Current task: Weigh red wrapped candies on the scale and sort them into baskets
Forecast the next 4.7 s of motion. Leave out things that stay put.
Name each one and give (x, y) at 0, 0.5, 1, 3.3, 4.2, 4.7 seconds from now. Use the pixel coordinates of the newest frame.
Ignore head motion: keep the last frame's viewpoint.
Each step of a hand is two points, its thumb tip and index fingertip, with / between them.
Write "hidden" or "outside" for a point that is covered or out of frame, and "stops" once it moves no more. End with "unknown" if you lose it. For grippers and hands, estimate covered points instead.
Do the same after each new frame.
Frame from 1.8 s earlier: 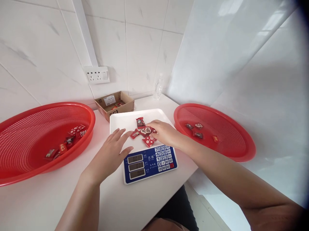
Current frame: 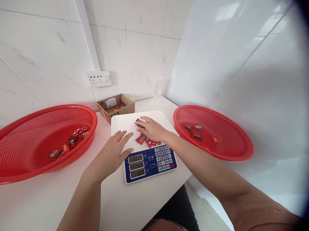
dark red wrapped candy: (139, 123) (142, 129) stops
red polka-dot candy packet: hidden hidden hidden (149, 139) (148, 135) (146, 132)
left hand: (131, 147)/(132, 134) (130, 146)/(129, 133) (131, 146)/(131, 132) (114, 132)/(111, 123) (114, 133)/(113, 126) (115, 133)/(114, 127)
right hand: (137, 128)/(135, 124) (167, 119)/(162, 120) unknown

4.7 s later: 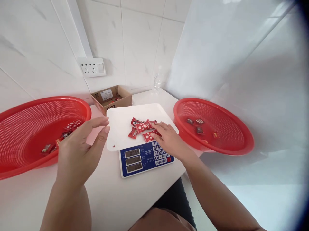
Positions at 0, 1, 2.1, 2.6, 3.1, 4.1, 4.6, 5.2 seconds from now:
red candy with yellow lettering: hidden (213, 140) hidden hidden (197, 118) (137, 130) stops
right hand: (152, 133)/(150, 125) (137, 138)/(136, 130) (202, 143)/(197, 134) unknown

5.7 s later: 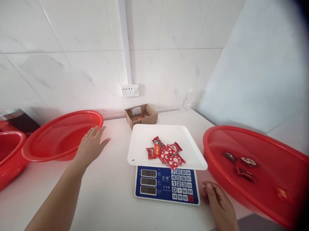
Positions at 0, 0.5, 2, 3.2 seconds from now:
left hand: (108, 136)/(104, 127) (123, 141)/(117, 131) (165, 146)/(158, 143) (176, 156)/(174, 139)
right hand: (207, 184)/(202, 185) (205, 184)/(200, 184) (202, 184)/(195, 183) (202, 185)/(195, 183)

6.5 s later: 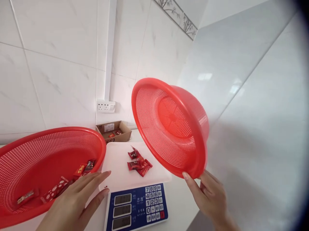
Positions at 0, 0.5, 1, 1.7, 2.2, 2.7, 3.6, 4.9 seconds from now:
red plastic basket: (171, 127) (224, 157) (207, 178) stops
large red candy packet: (144, 168) (144, 168) (144, 168) hidden hidden (148, 173) hidden (148, 162)
dark red candy with white label: (134, 154) (134, 154) (134, 154) hidden hidden (141, 166) hidden (139, 160)
dark red wrapped candy: (134, 165) (134, 165) (134, 165) (134, 165) (128, 173) (134, 173) (133, 164) (130, 163)
left hand: (102, 192)/(106, 173) (103, 189)/(107, 171) (106, 192)/(109, 174) (91, 190)/(94, 173) unknown
right hand: (186, 172)/(188, 181) (223, 186)/(221, 186) (190, 196)/(186, 194) (129, 157)/(128, 158) (130, 172)/(125, 166) (147, 177)/(143, 160) (128, 176)/(126, 158) (143, 166)/(139, 160)

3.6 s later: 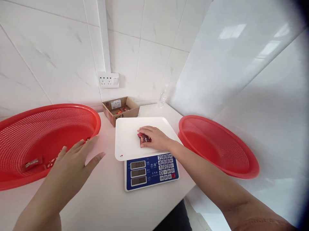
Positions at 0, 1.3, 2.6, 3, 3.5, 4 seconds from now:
large red candy packet: hidden (159, 135) (162, 141) (160, 137) (158, 137) (159, 141)
dark red candy with white label: hidden (151, 133) (152, 138) (151, 139) stops
small red and yellow candy: (152, 149) (152, 149) hidden (157, 146) stops
left hand: (99, 151)/(98, 142) (142, 138)/(141, 132) (150, 140)/(152, 136) (151, 140)/(152, 138) (150, 141)/(151, 136) (149, 141)/(150, 136)
right hand: (140, 148)/(136, 132) (154, 138)/(150, 133) (163, 144)/(156, 134) (162, 139)/(158, 133) (159, 138)/(156, 133) (162, 139)/(158, 135)

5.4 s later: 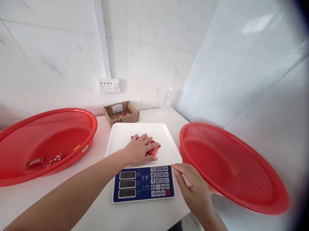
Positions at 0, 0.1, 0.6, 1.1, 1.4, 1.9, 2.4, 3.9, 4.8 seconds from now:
large red candy packet: (153, 149) (152, 149) (150, 150) (151, 151) (153, 146) (152, 151) (156, 165) (149, 144) hidden
dark red candy with white label: hidden hidden (136, 150) (139, 152) (137, 150) (133, 145) (133, 145) (138, 144) (139, 147)
dark red wrapped candy: hidden hidden hidden (133, 155) (132, 157) (132, 156) (132, 154) (137, 159) (140, 160)
left hand: (158, 159)/(159, 145) (158, 160)/(158, 145) (138, 157)/(136, 138) (133, 158)/(142, 148) (131, 156)/(139, 147) (145, 160)/(146, 150) (143, 169)/(145, 171) (133, 151)/(135, 147) (128, 160)/(131, 152)
right hand: (177, 171)/(170, 167) (178, 175)/(171, 171) (156, 154)/(153, 146) (155, 155)/(146, 150) (155, 148)/(149, 148) (161, 143)/(159, 145) (158, 170)/(152, 169) (146, 157)/(142, 153) (147, 146)/(136, 140)

